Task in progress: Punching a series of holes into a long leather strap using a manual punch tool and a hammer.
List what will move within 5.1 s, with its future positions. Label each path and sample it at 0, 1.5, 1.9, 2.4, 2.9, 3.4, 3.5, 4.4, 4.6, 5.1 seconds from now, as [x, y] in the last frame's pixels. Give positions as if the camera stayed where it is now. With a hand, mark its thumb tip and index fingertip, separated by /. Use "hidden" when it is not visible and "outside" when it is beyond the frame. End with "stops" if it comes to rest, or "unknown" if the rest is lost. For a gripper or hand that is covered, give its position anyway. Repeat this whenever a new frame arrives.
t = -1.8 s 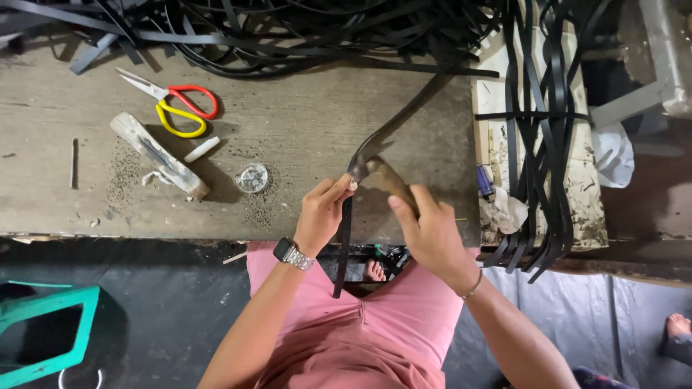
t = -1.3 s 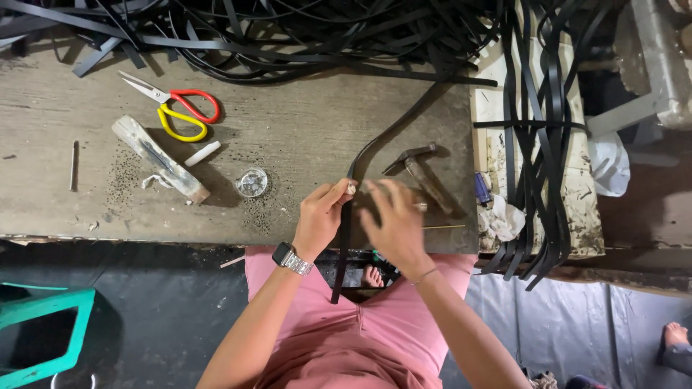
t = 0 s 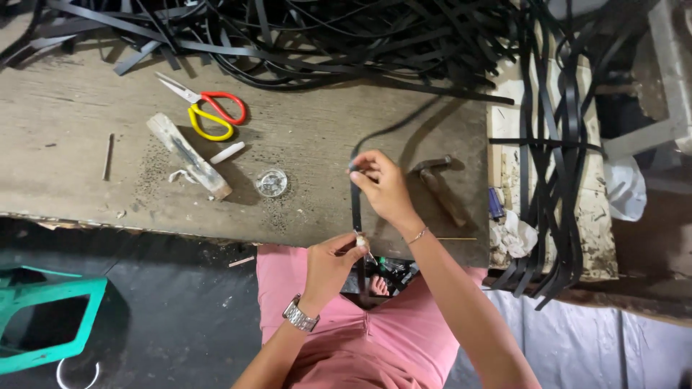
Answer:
wooden-handled hammer: [437, 187] [437, 187] [437, 187] [433, 179] [419, 209] [400, 211] [403, 207] [436, 184] stops
metal punch with white wrapping: [362, 243] [359, 189] [358, 187] [370, 204] [371, 205] [371, 208] [370, 209] [350, 180] [359, 187] [363, 191]
long black leather strap: [358, 151] [374, 141] [374, 142] [374, 144] [373, 146] [376, 148] [375, 147] [381, 141] stops
left hand: [366, 247]/[361, 235] [356, 191]/[362, 183] [356, 193]/[358, 184] [368, 208]/[372, 198] [367, 208]/[373, 199] [368, 210]/[373, 202] [367, 211]/[373, 201] [349, 184]/[348, 171] [358, 191]/[356, 176] [361, 196]/[363, 184]
right hand: [352, 176]/[356, 162] [368, 229]/[367, 191] [367, 232]/[369, 191] [418, 201]/[436, 178] [409, 227]/[420, 229] [397, 237]/[413, 230] [398, 236]/[413, 224] [361, 232]/[367, 200] stops

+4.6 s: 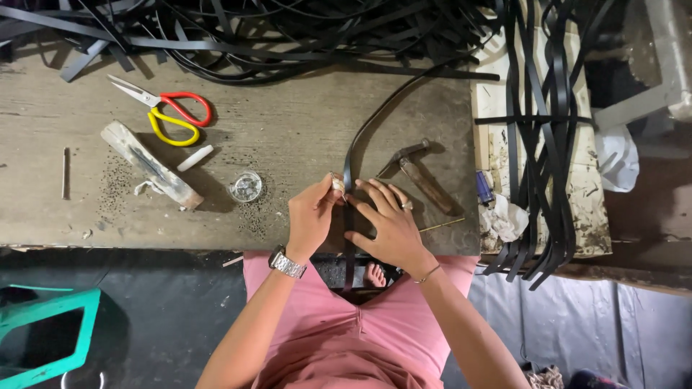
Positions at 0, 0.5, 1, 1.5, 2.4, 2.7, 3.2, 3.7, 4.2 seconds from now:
wooden-handled hammer: [419, 177] [419, 177] [421, 173] [388, 201] [416, 177] stops
metal punch with white wrapping: [338, 186] [343, 190] [352, 197] [353, 200] [349, 196] [323, 182] [335, 186] [346, 197] [349, 196]
left hand: [338, 190]/[335, 175] [342, 195]/[343, 182] [345, 201]/[352, 189] [344, 202]/[354, 190] [347, 201]/[350, 191] [322, 184]/[324, 171] [332, 190]/[331, 176] [341, 200]/[348, 190] [340, 200]/[347, 183]
right hand: [344, 234]/[347, 198] [343, 236]/[350, 200] [414, 189]/[428, 188] [393, 225]/[407, 225] [360, 213]/[363, 184] [344, 227]/[347, 195] [345, 231]/[348, 198] [360, 218]/[367, 191] [407, 200]/[418, 203]

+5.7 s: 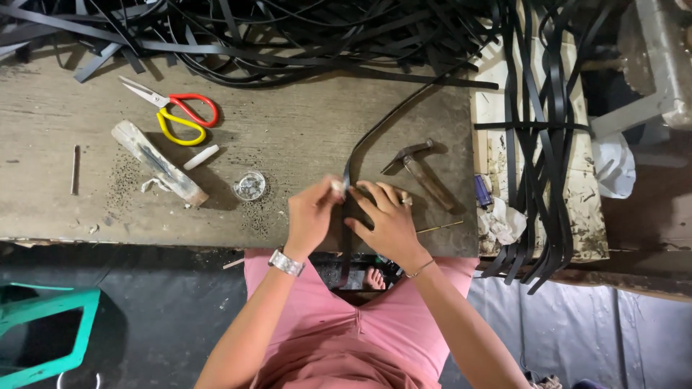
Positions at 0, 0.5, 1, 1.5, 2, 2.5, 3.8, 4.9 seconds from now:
metal punch with white wrapping: [337, 187] [329, 183] [314, 179] [323, 183] [315, 189] stops
long black leather strap: [362, 140] [361, 141] [361, 142] [373, 139] [345, 139] [353, 146] [393, 150] [351, 212]
left hand: [338, 188]/[342, 182] [328, 186]/[326, 171] [314, 180]/[309, 169] [326, 189]/[321, 171] [315, 212]/[318, 209] [296, 214]/[304, 212] [340, 243]/[344, 238] [329, 156]/[350, 156]
right hand: [345, 219]/[351, 193] [346, 230]/[350, 200] [351, 227]/[352, 205] [376, 216]/[373, 185] [343, 231]/[351, 190] [337, 232]/[339, 200] [376, 224]/[359, 208] [497, 272]/[492, 273]

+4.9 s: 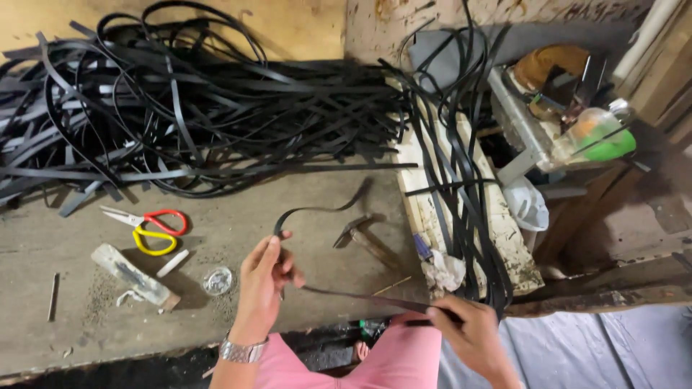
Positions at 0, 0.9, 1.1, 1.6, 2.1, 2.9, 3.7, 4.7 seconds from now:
long black leather strap: [303, 283] [32, 99] hidden hidden hidden hidden hidden hidden
long black leather strap: hidden hidden hidden hidden [483, 221] [397, 190] [326, 195] [312, 203]
left hand: [276, 241]/[294, 238] [139, 95]/[80, 66] [264, 190]/[265, 178] [406, 286]/[415, 284] [415, 295]/[420, 293] [371, 294]/[377, 289] [316, 310]/[326, 325] [324, 319]/[321, 353]
right hand: [431, 311]/[429, 313] [335, 88]/[339, 57] [345, 185]/[344, 170] [485, 292]/[492, 284] [495, 285]/[501, 282] [384, 242]/[369, 237] [311, 244]/[321, 237] [309, 306]/[307, 269]

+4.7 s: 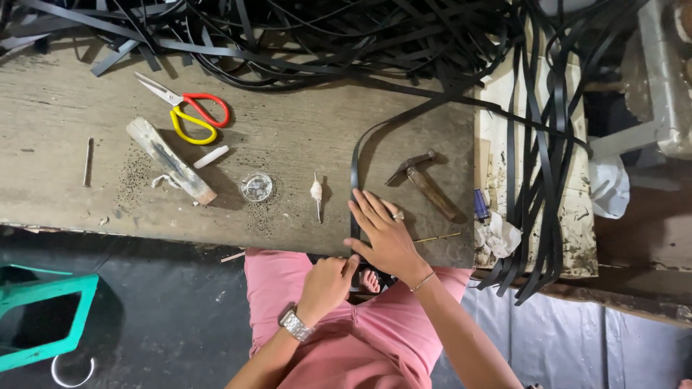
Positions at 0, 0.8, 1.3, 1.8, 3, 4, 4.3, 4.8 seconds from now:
wooden-handled hammer: [423, 184] [423, 184] [423, 184] [423, 184] [417, 177] [389, 203] [421, 176] [422, 180]
metal punch with white wrapping: [317, 192] [325, 182] [337, 189] [342, 187] [353, 198] [357, 203] [357, 202] [343, 190]
long black leather strap: [374, 129] [368, 113] stops
left hand: [356, 256]/[345, 287] [326, 179]/[328, 175] [335, 192]/[338, 177] [343, 188]/[344, 176] [350, 202]/[355, 186] [351, 207]/[358, 193] [350, 207]/[357, 191] [345, 195]/[341, 178]
right hand: [344, 240]/[349, 202] [345, 234]/[352, 197] [346, 234]/[350, 197] [345, 235]/[351, 199] [412, 196]/[428, 179] [386, 216]/[400, 197] [417, 189]/[428, 172] [345, 224]/[353, 193]

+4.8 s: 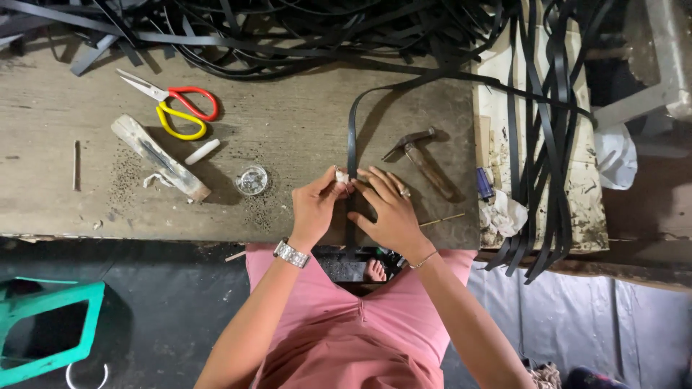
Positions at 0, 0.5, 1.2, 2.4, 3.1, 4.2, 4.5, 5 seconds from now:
wooden-handled hammer: [423, 164] [423, 164] [423, 164] [391, 189] [421, 162] [421, 162] [426, 161] [423, 201]
metal punch with white wrapping: [342, 178] [342, 183] [350, 185] [357, 191] [331, 170] [356, 190] stops
long black leather strap: [361, 95] [364, 107] [364, 107] [365, 106] [368, 109] [373, 117] stops
left hand: [344, 183]/[338, 166] [341, 186]/[341, 172] [350, 190]/[351, 174] [351, 196]/[357, 182] [333, 179]/[337, 164] [350, 195]/[357, 177] [351, 196]/[358, 177] [351, 196]/[360, 184]
right hand: [347, 214]/[353, 181] [345, 227]/[353, 191] [355, 216]/[363, 188] [396, 207]/[406, 207] [346, 215]/[354, 182] [397, 192]/[408, 170] [418, 178]/[429, 172] [409, 217]/[419, 224]

